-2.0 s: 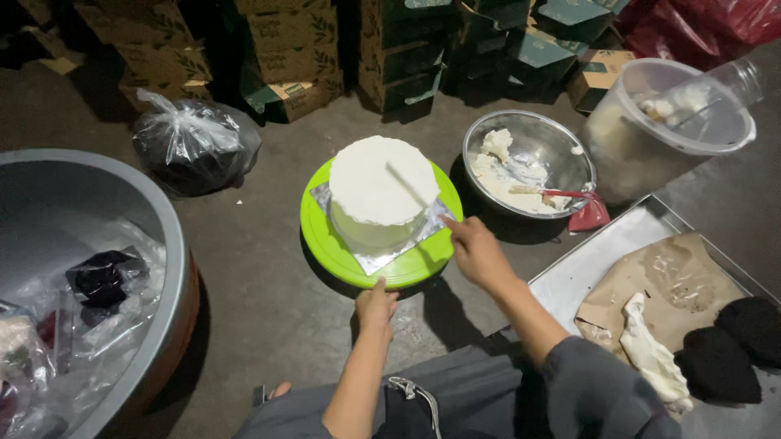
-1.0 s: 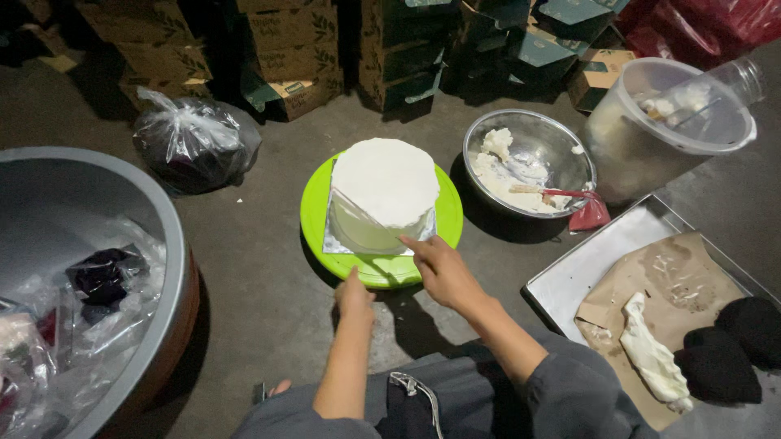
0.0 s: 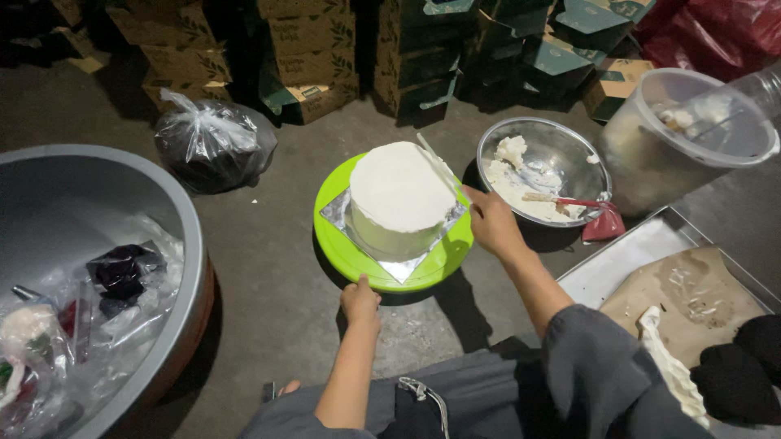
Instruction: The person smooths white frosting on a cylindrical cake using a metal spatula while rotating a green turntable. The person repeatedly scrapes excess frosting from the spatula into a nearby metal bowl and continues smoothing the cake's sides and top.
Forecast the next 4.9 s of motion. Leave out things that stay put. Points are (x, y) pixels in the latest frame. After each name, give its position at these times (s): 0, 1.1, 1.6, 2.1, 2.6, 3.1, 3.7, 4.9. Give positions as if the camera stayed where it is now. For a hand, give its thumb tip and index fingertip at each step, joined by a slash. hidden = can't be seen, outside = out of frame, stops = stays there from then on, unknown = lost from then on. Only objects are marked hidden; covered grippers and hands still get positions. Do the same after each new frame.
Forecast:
metal icing spatula with black handle: (454, 180) (423, 206) (462, 194) (436, 219) (423, 227) (464, 194) (451, 204) (459, 195)
left hand: (363, 268)/(373, 283) (365, 272)/(373, 283) (360, 270)/(368, 270) (366, 273)/(367, 279) (367, 269)/(368, 270) (364, 266)/(365, 273) (374, 274)/(371, 279) (346, 263)/(352, 271)
right hand: (471, 205)/(460, 185) (449, 235)/(433, 215) (485, 221)/(471, 197) (464, 251)/(446, 225) (448, 260)/(433, 234) (478, 232)/(471, 207) (461, 240)/(455, 210) (491, 221)/(473, 200)

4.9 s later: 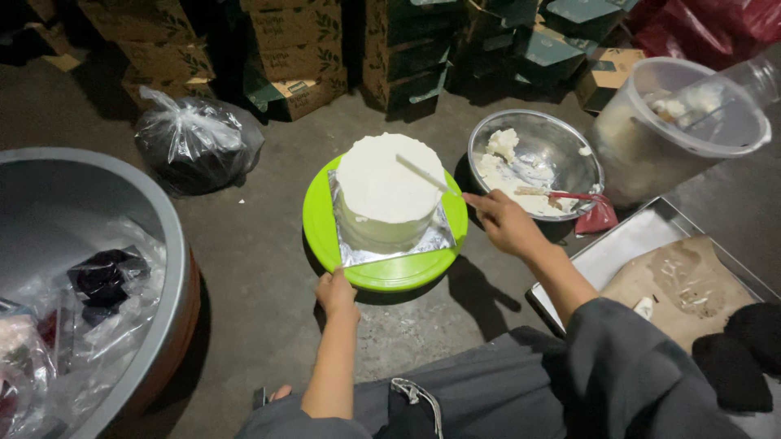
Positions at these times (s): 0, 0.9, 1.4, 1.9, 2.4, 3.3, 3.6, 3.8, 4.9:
metal icing spatula with black handle: (451, 190) (452, 165) (432, 201) (449, 171) (430, 205) (440, 203) (426, 215) (422, 220) (520, 203)
left hand: (339, 261)/(346, 269) (345, 262)/(348, 270) (360, 271)/(363, 281) (339, 257)/(346, 271) (347, 266)/(353, 272) (374, 272)/(378, 283) (361, 268)/(367, 271) (368, 269)/(367, 276) (357, 272)/(355, 275)
right hand: (484, 216)/(465, 195) (472, 184)/(457, 163) (457, 225)/(439, 202) (476, 196)/(459, 173) (457, 229)/(438, 206) (474, 233)/(453, 208) (455, 244)/(437, 218) (449, 250)/(433, 225) (532, 210)/(522, 191)

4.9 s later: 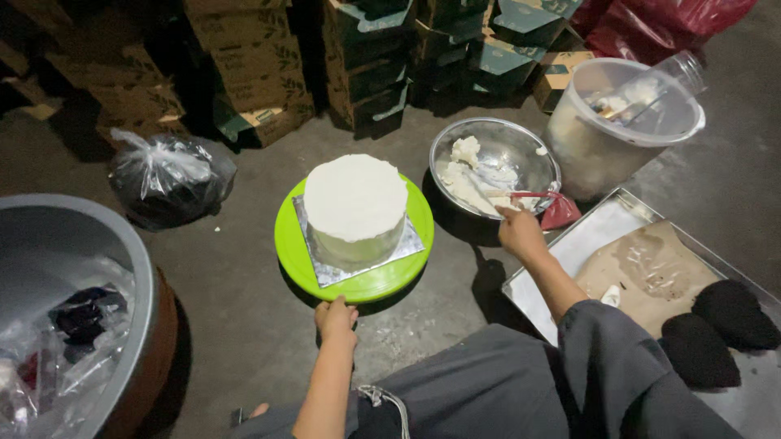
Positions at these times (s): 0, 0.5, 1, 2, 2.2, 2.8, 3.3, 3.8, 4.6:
metal icing spatula with black handle: (491, 205) (476, 217) (490, 243) (329, 136) (336, 144) (341, 126) (320, 127) (315, 153) (343, 199)
green cake turntable: (354, 237) (350, 237) (351, 229) (393, 227) (392, 228) (367, 240) (368, 241) (370, 238) (373, 237)
white frosted cake on foil board: (355, 210) (350, 210) (353, 204) (403, 198) (404, 200) (374, 215) (375, 217) (378, 215) (381, 215)
left hand: (342, 287)/(341, 291) (339, 290)/(336, 295) (343, 278)/(346, 282) (375, 271)/(364, 280) (373, 277)/(368, 281) (345, 296)/(349, 303) (349, 296)/(352, 304) (346, 293)/(348, 296) (311, 263)/(310, 263)
right hand: (502, 211)/(491, 194) (478, 250)/(480, 226) (508, 273)/(495, 252) (302, 154)/(286, 154) (284, 172)/(273, 171) (335, 158)/(331, 156) (318, 170)/(322, 167) (319, 186)/(329, 180) (361, 230)/(370, 224)

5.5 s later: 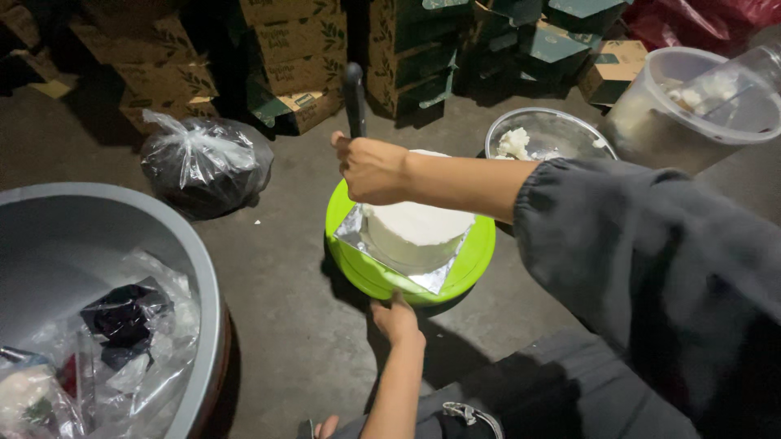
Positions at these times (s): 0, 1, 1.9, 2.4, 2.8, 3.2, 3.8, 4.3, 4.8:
metal icing spatula with black handle: (360, 152) (387, 143) (398, 197) (424, 173) (377, 189) (356, 150) (394, 194) (430, 154) (347, 142)
left hand: (397, 290)/(379, 288) (369, 276)/(359, 292) (354, 267)/(342, 268) (342, 267)/(343, 274) (370, 273)/(363, 273) (381, 277)/(362, 288) (360, 264)/(341, 265) (348, 263)/(340, 273) (396, 278)/(380, 285)
right hand: (366, 186)/(375, 176) (380, 184)/(388, 174) (417, 226)/(420, 215) (434, 217)/(433, 208) (399, 220)/(396, 210) (368, 189)/(372, 177) (416, 224)/(420, 212) (432, 198)/(419, 195) (358, 174)/(364, 162)

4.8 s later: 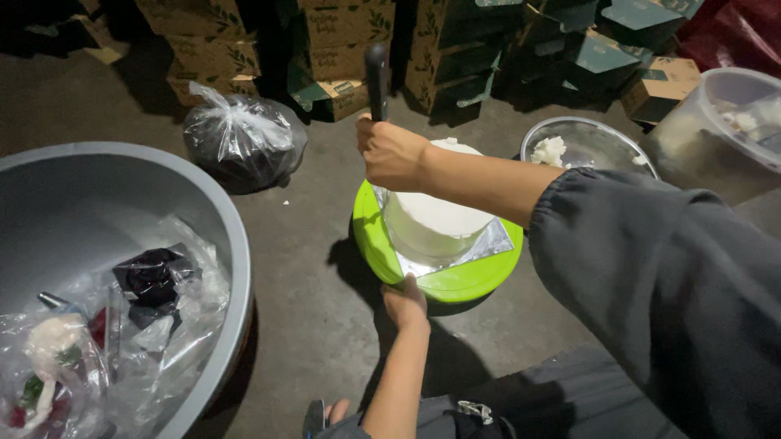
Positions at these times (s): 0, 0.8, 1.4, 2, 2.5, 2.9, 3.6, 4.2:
metal icing spatula with black handle: (381, 134) (434, 197) (415, 151) (391, 166) (449, 201) (422, 156) (393, 147) (456, 200)
left hand: (410, 274)/(393, 278) (369, 251)/(358, 249) (381, 255)/(359, 269) (391, 263)/(373, 260) (374, 247)/(343, 237) (374, 256)/(349, 266) (408, 278)/(383, 270) (374, 251)/(337, 236)
right hand: (388, 167)/(395, 156) (448, 226)/(447, 210) (412, 178)/(419, 168) (404, 201)/(409, 188) (468, 224)/(465, 208) (432, 175)/(430, 168) (406, 179)/(410, 166) (471, 227)/(468, 212)

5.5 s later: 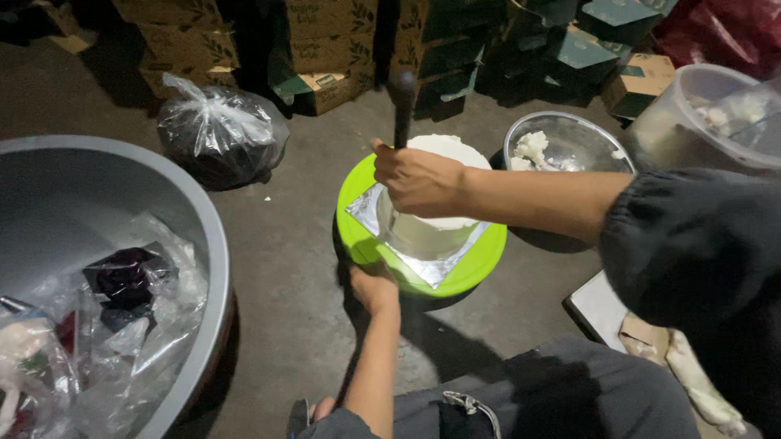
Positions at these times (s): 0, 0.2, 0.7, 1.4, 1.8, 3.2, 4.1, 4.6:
metal icing spatula with black handle: (398, 165) (424, 175) (508, 185) (370, 139) (397, 178) (593, 155) (581, 272) (604, 241)
green cake turntable: (421, 222) (419, 221) (416, 223) (423, 223) (417, 222) (400, 222) (379, 223) (385, 223)
white frosted cake on foil board: (433, 195) (435, 197) (431, 199) (434, 197) (431, 198) (408, 200) (380, 198) (387, 198)
left hand: (380, 261)/(362, 262) (369, 250)/(338, 245) (355, 237)/(323, 233) (393, 272)/(379, 274) (376, 263)/(361, 264) (330, 241)/(306, 253) (342, 269)/(326, 262) (348, 268)/(332, 260)
right hand: (409, 194)/(415, 179) (435, 203)/(436, 192) (523, 215)/(498, 205) (385, 167)/(381, 148) (412, 207)/(404, 181) (638, 171)/(602, 150) (593, 310)/(585, 287) (622, 257)/(610, 243)

